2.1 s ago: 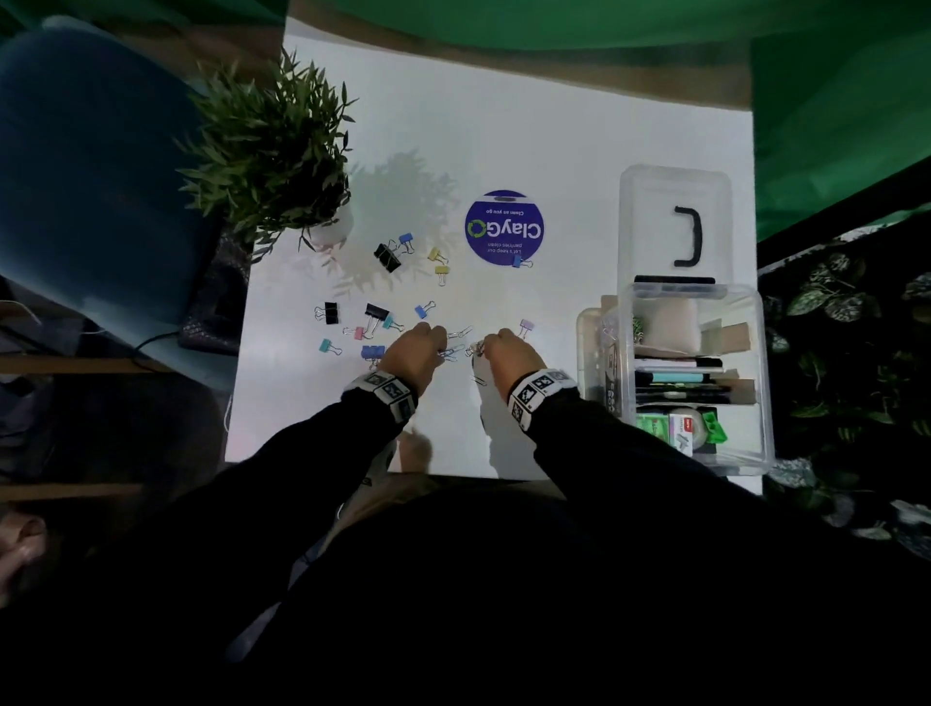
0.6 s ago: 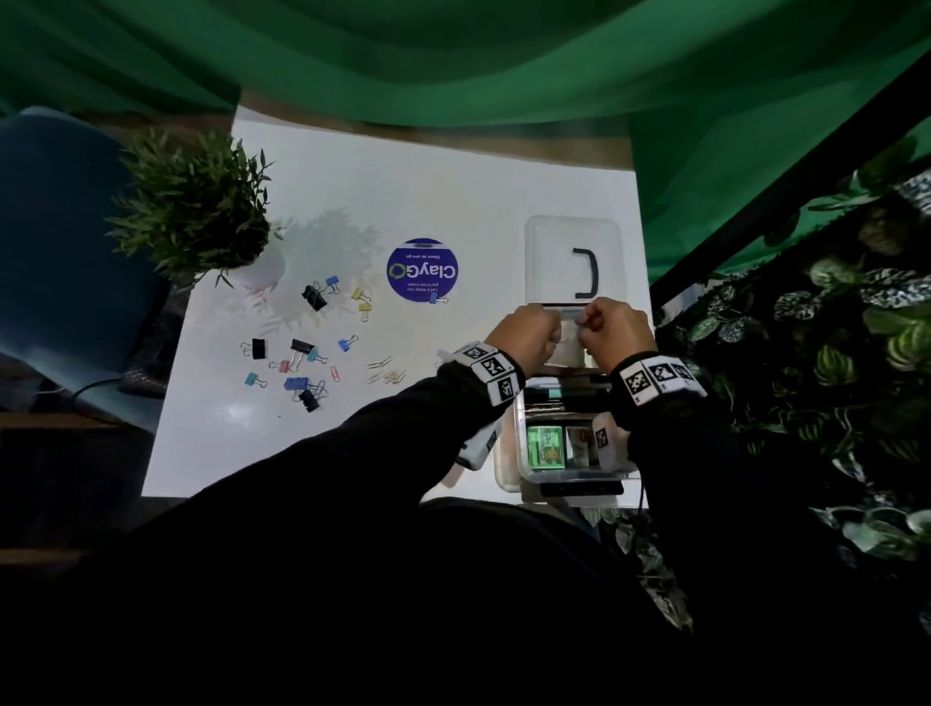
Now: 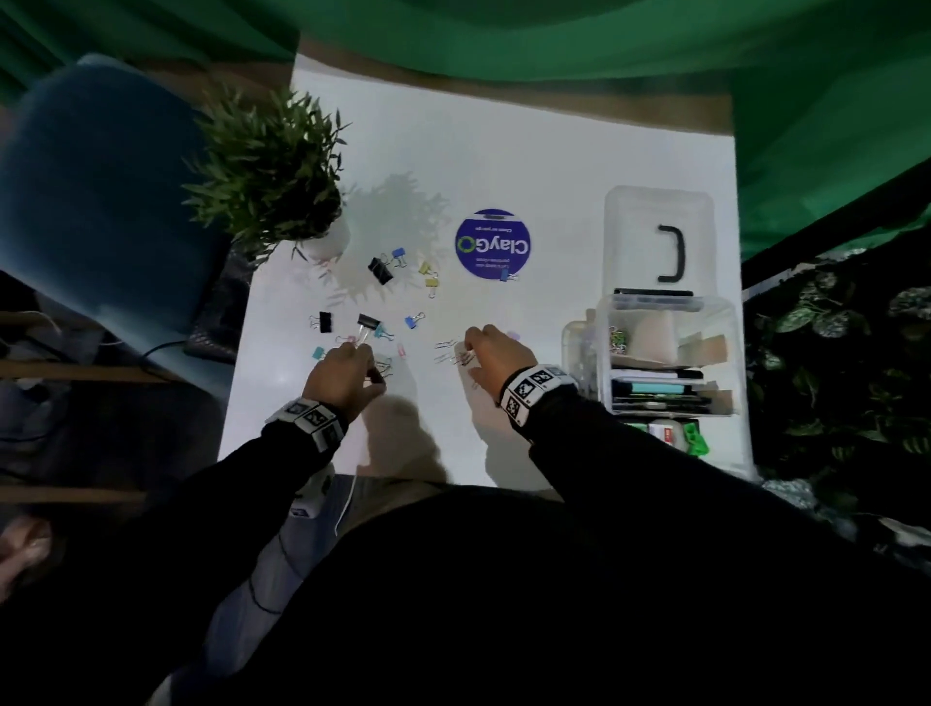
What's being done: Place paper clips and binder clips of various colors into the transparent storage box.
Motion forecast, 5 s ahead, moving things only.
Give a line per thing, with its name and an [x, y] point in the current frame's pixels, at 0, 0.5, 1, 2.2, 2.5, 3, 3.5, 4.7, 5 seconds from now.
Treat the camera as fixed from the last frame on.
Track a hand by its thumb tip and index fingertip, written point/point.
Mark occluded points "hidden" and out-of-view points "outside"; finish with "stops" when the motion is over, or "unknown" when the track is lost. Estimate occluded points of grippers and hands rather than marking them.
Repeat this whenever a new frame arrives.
bunch of colored paper clips: [452, 352] [452, 352] [438, 356] [440, 375] [430, 375] [437, 364] hidden hidden hidden
left hand: [379, 392]/[368, 378] [368, 397]/[355, 377] [375, 388]/[383, 377] [405, 377]/[407, 371] [411, 370]/[409, 371] [414, 351]/[419, 353] [629, 324]/[638, 326] [444, 366]/[443, 356] [447, 364]/[448, 356]
right hand: [475, 368]/[471, 347] [478, 330]/[477, 334] [454, 365]/[437, 347] [459, 381]/[462, 348] [457, 377]/[448, 371] [476, 348]/[477, 350] [666, 315]/[661, 316] [495, 378]/[475, 369] [498, 370]/[487, 353]

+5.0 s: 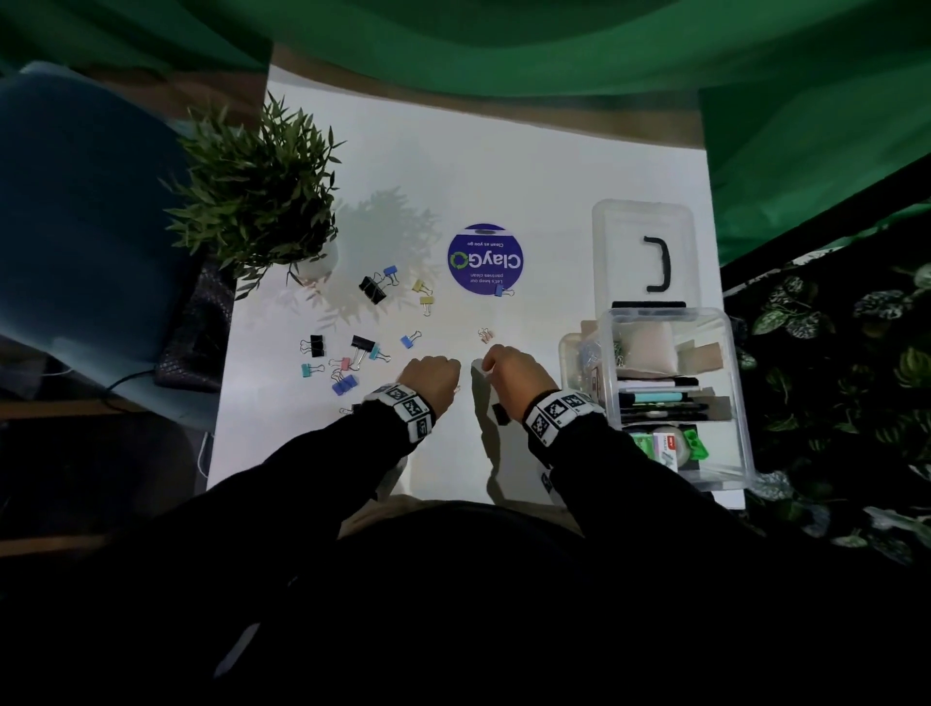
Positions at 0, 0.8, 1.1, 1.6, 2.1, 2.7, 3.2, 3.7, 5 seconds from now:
small blue binder clip: [407, 341] [407, 341] [407, 341] [407, 341] [411, 342] [547, 340] hidden hidden hidden
left hand: [447, 383]/[447, 375] [648, 342]/[651, 333] [516, 331]/[521, 317] [466, 357]/[465, 342] [416, 350]/[400, 335] [542, 330]/[544, 340] [713, 338]/[717, 318] [492, 285]/[488, 251] [365, 293]/[365, 299]
right hand: [502, 387]/[489, 371] [673, 329]/[653, 321] [574, 352]/[567, 340] [494, 407]/[497, 390] [500, 351]/[514, 334] [586, 310]/[580, 321] [743, 327]/[719, 321] [588, 291]/[580, 283] [442, 271]/[445, 277]

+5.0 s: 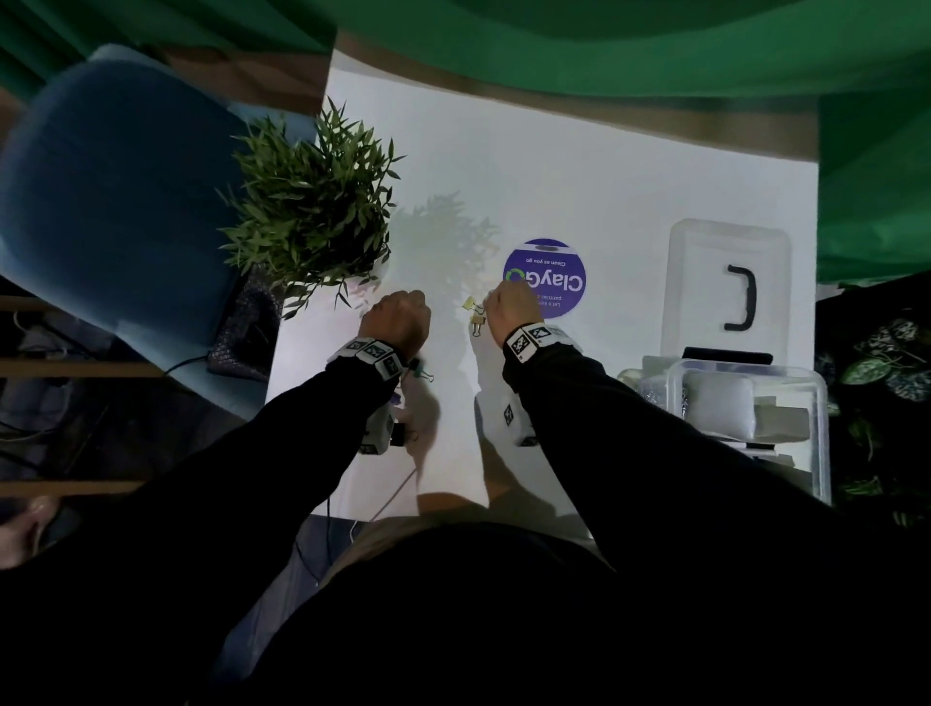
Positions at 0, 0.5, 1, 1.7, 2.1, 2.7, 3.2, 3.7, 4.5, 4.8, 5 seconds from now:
black binder clip: [361, 359] [361, 359] [361, 359] [361, 359] [361, 359] hidden hidden [349, 376] hidden hidden hidden
black binder clip: [406, 360] [406, 360] [406, 360] [406, 360] [406, 360] [406, 360] [424, 370] [442, 380] [458, 402] [532, 391] [672, 375]
large blue binder clip: [382, 398] [382, 398] [382, 398] [382, 398] [382, 398] [382, 398] [382, 398] [382, 398] [390, 428] [436, 409] [584, 381]
left hand: [414, 311]/[414, 316] [469, 310]/[470, 295] [584, 359]/[572, 351] [804, 402]/[815, 389] [627, 349]/[648, 345] [391, 409]/[363, 359] [375, 397]/[379, 382] [361, 375]/[369, 377] [406, 441]/[380, 414] [450, 428]/[438, 408] [611, 415]/[596, 385]
right hand: [497, 292]/[499, 297] [490, 356]/[495, 340] [629, 367]/[622, 362] [853, 418]/[833, 402] [695, 376]/[677, 366] [458, 421]/[420, 363] [424, 393]/[408, 374] [438, 385]/[437, 391] [449, 412]/[461, 390] [518, 400]/[523, 402] [649, 378]/[649, 385]

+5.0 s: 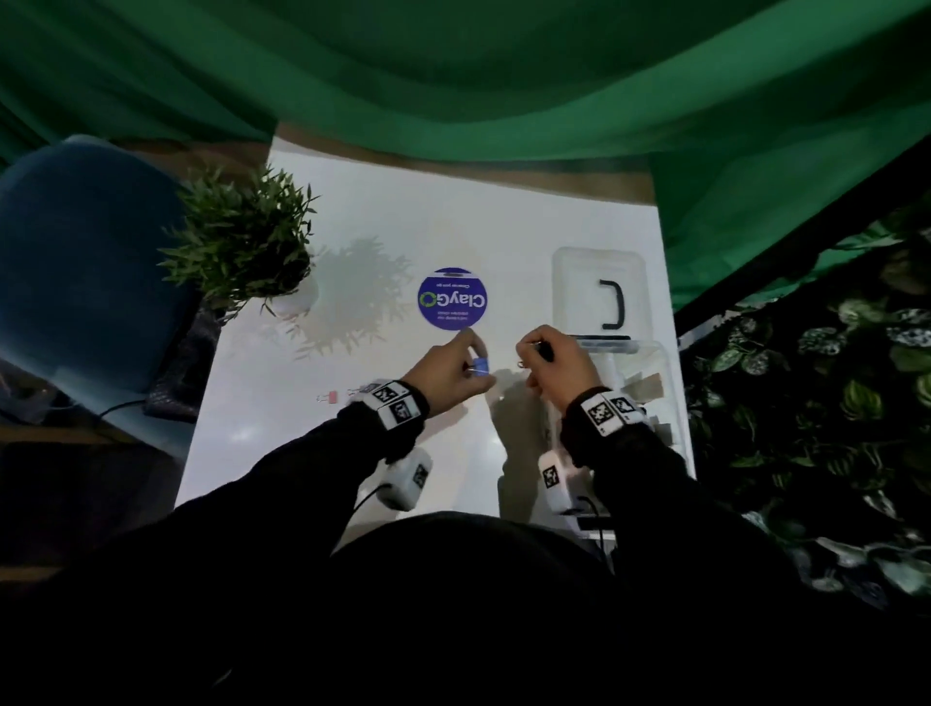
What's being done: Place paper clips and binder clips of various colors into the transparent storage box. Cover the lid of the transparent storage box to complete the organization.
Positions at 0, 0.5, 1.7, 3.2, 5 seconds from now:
transparent storage box: [626, 422] [626, 422] [626, 422] [587, 432] [468, 365]
black binder clip: [544, 349] [674, 358] hidden hidden hidden
left hand: [494, 380]/[481, 359] [653, 380]/[650, 344] [331, 400]/[324, 394] [412, 384]/[418, 377] [393, 338]/[381, 335]
right hand: [521, 348]/[522, 353] [660, 362]/[659, 355] [366, 409]/[356, 387] [641, 391]/[651, 349] [645, 354]/[653, 347]

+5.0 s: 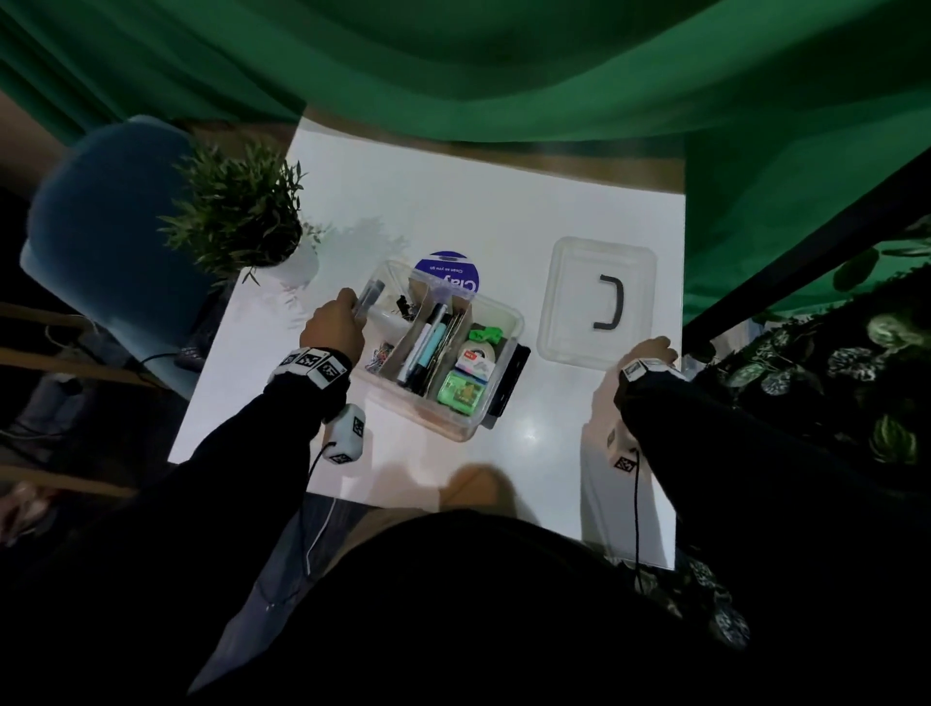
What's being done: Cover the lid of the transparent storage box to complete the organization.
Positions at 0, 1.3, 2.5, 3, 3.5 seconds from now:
transparent storage box: [436, 349] [427, 344] [427, 344] [417, 340] [409, 334]
transparent lid with black handle: [599, 301] [609, 378] [449, 330] [441, 324] [434, 320]
left hand: [360, 315]/[351, 311] [578, 366]/[547, 360] [372, 285]/[363, 281] [361, 300]/[340, 313] [369, 307]/[341, 291]
right hand: [637, 358]/[650, 351] [657, 436]/[684, 425] [499, 313]/[536, 294] [487, 305]/[526, 299] [455, 317]/[511, 279]

